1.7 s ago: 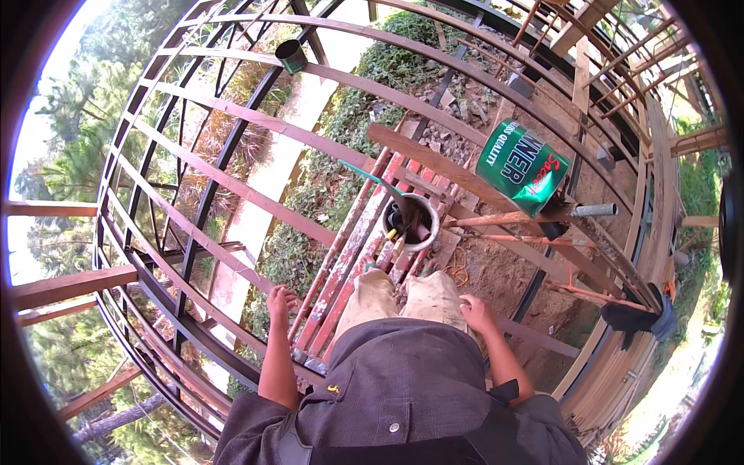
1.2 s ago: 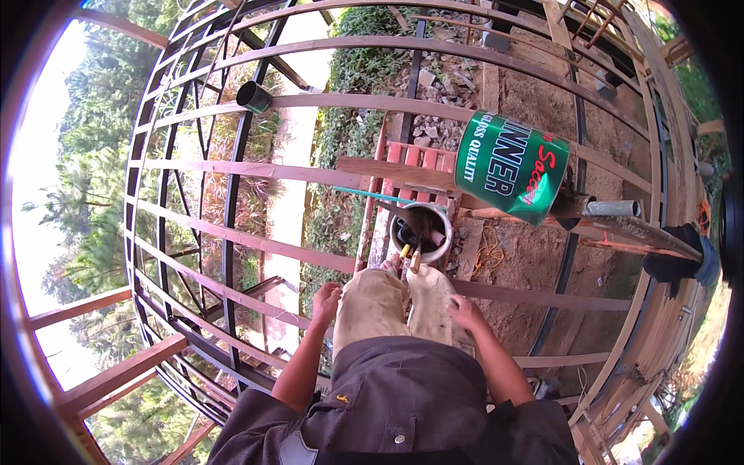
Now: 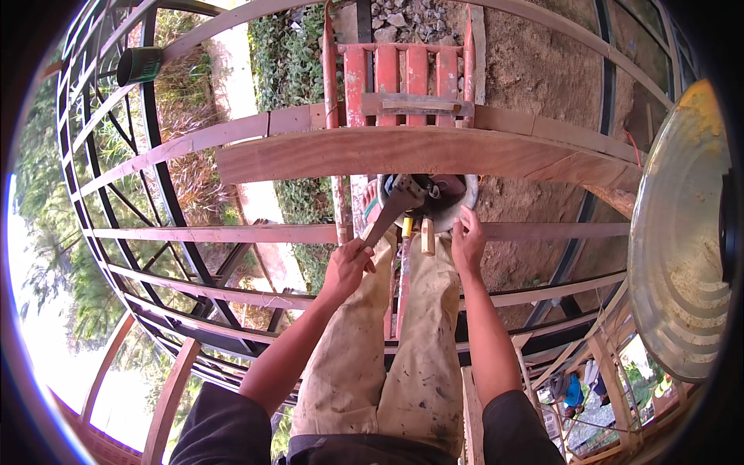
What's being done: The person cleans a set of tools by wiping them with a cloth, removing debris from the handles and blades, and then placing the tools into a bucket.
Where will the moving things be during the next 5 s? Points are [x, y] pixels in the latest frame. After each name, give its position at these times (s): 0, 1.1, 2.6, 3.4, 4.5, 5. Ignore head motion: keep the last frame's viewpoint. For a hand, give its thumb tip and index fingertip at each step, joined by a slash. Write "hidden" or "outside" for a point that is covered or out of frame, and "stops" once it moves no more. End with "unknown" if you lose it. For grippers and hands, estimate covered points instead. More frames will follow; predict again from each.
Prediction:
hand saw with dark handle: [393, 207] [331, 234] [344, 239] [339, 241] [342, 240] [426, 304]
left hand: [370, 250]/[370, 256] [320, 304]/[327, 304] [335, 291]/[341, 292] [334, 293]/[340, 294] [333, 295]/[340, 300] [364, 325]/[375, 334]
right hand: [457, 218]/[462, 208] [420, 199]/[429, 188] [447, 210]/[450, 197] [435, 207]/[439, 199] [406, 215]/[413, 202] [461, 247]/[457, 264]

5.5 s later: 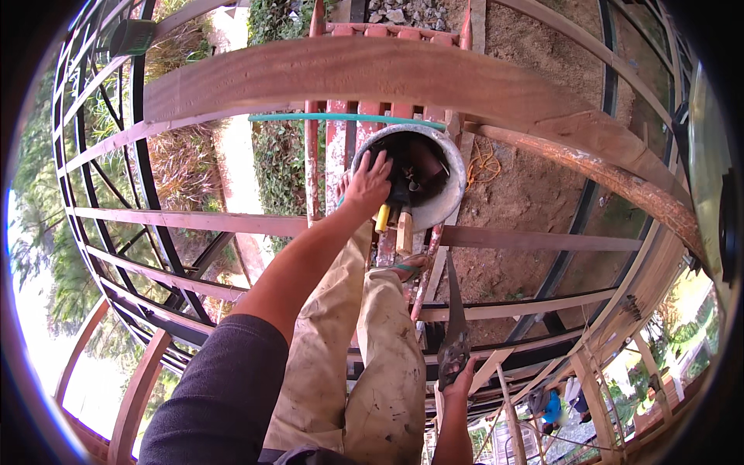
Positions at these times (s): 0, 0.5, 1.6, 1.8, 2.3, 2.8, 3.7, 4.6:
hand saw with dark handle: [455, 331] [423, 270] [429, 228] [419, 237] stops
black plastic bag: [384, 163] [396, 170] [413, 188] [412, 187] [412, 190] [411, 208] [380, 223] [430, 169]
bunch of chisels with yellow and wooden handles: [396, 213] [396, 213] [396, 213] [387, 201] [370, 206] [372, 230] [374, 255] [364, 246]
left hand: [381, 191]/[385, 181] [365, 152]/[370, 143] [379, 171]/[379, 170] [372, 175]/[371, 178] [364, 177]/[366, 179] [336, 187]/[353, 199] [372, 196]/[368, 175] [408, 209]/[397, 184]
right hand: [479, 354]/[461, 352] [413, 299]/[409, 294] [422, 239]/[425, 234] [393, 195]/[400, 196] [384, 179]/[402, 176] [372, 207]/[407, 197] [369, 242]/[395, 228] [361, 230]/[392, 215]

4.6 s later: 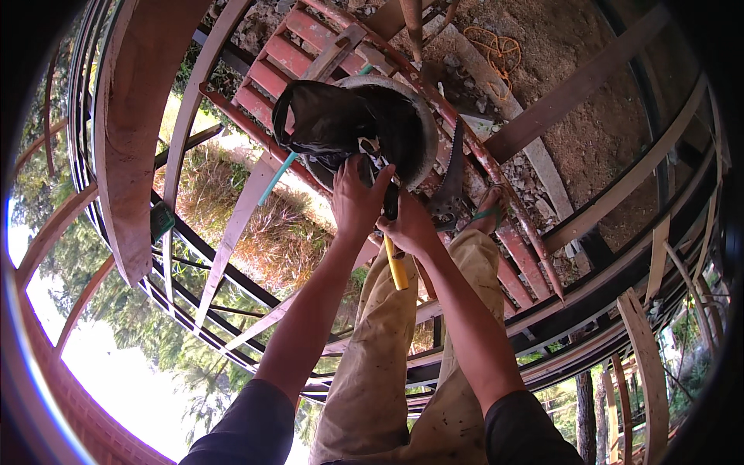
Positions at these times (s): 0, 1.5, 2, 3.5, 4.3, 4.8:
black plastic bag: [339, 123] [312, 149] [325, 145] [334, 153] stops
bunch of chisels with yellow and wooden handles: [392, 232] [388, 206] [389, 205] [404, 238] [394, 221] [395, 262]
left hand: [387, 169]/[360, 156] [349, 137]/[353, 146] [378, 159]/[375, 159] [391, 245]/[400, 235] [393, 235]/[390, 228] [391, 261]/[396, 239]
right hand: [376, 220]/[398, 182] [377, 184]/[392, 169] [383, 178]/[391, 166] [403, 269]/[418, 219] [393, 259]/[399, 220] [413, 211]/[405, 213]

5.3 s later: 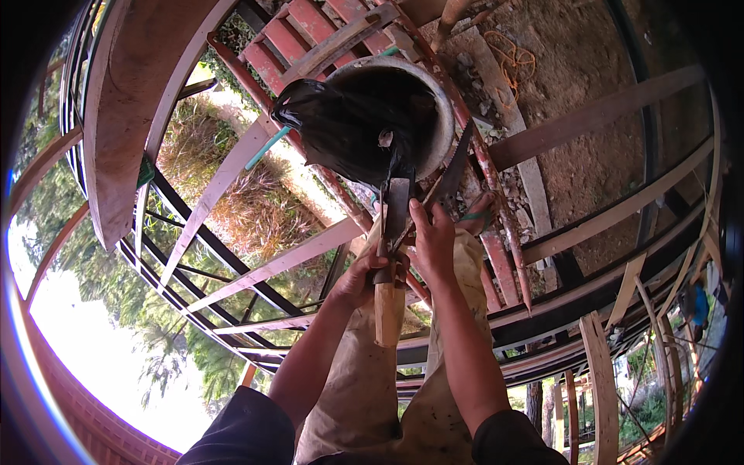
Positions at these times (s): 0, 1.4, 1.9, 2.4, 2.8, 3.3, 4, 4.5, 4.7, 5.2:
bunch of chisels with yellow and wooden handles: [391, 258] [393, 258] [393, 254] [395, 247] [395, 249] [396, 249] [400, 247] [404, 246] [405, 247] [408, 254]
left hand: [385, 260]/[402, 240] [401, 256]/[412, 247] [391, 244]/[420, 236] [407, 243]/[412, 253] [415, 245]/[413, 257] [417, 249]/[414, 254] [424, 249]/[417, 255] [426, 249]/[420, 255] [427, 250]/[421, 254] [428, 255]/[431, 254]
right hand: [414, 199]/[414, 211] [411, 278]/[421, 268] [397, 297]/[425, 272] [400, 303]/[423, 268] [396, 310]/[421, 279] [394, 311]/[421, 286] [398, 305]/[425, 274] [398, 302]/[427, 278] [401, 300]/[427, 282] [453, 267]/[457, 243]

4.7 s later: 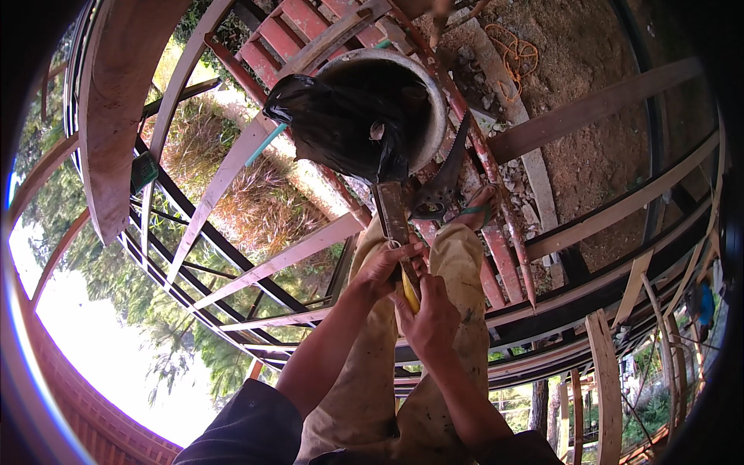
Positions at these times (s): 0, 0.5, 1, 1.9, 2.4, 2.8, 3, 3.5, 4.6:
bunch of chisels with yellow and wooden handles: [398, 241] [402, 249] [417, 254] [420, 256] [439, 281] [432, 289] [433, 288] [419, 257] [478, 249]
crumpled torn wrapper scraps: [377, 131] [377, 131] [377, 131] [377, 131] [377, 131] [371, 139] [357, 148] [389, 205] [410, 214]
left hand: [420, 244]/[414, 248] [422, 250]/[426, 248] [426, 262]/[438, 254] [433, 264]/[430, 243] [361, 160]/[363, 165] [360, 137]/[358, 139] [348, 167]/[345, 167] [355, 205]/[368, 206] [395, 207]/[401, 197]
right hand: [393, 295]/[420, 277] [446, 262]/[450, 236] [434, 240]/[437, 241] [401, 237]/[418, 229] [440, 248]/[440, 252] [425, 258]/[423, 259] [426, 254]/[424, 259] [394, 230]/[402, 242] [455, 238]/[459, 242]

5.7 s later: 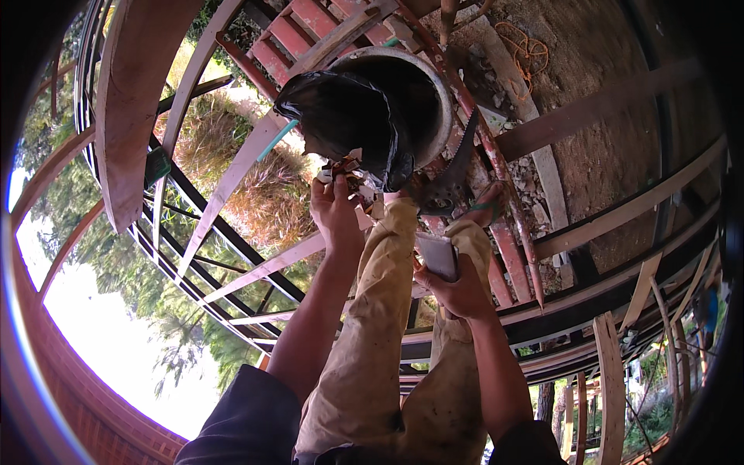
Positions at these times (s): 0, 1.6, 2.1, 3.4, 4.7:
bunch of chisels with yellow and wooden handles: [442, 270] [461, 231] [455, 194] [443, 230] [496, 263]
crumpled torn wrapper scraps: [346, 181] [409, 221] [400, 228] [413, 218] [457, 190]
left hand: [338, 175]/[338, 171] [416, 233]/[412, 221] [394, 226]/[394, 225] [410, 211]/[411, 208] [443, 203]/[441, 191]
right hand: [415, 275]/[427, 266] [436, 216]/[439, 219] [416, 176]/[437, 156] [412, 217]/[423, 210] [496, 227]/[488, 232]

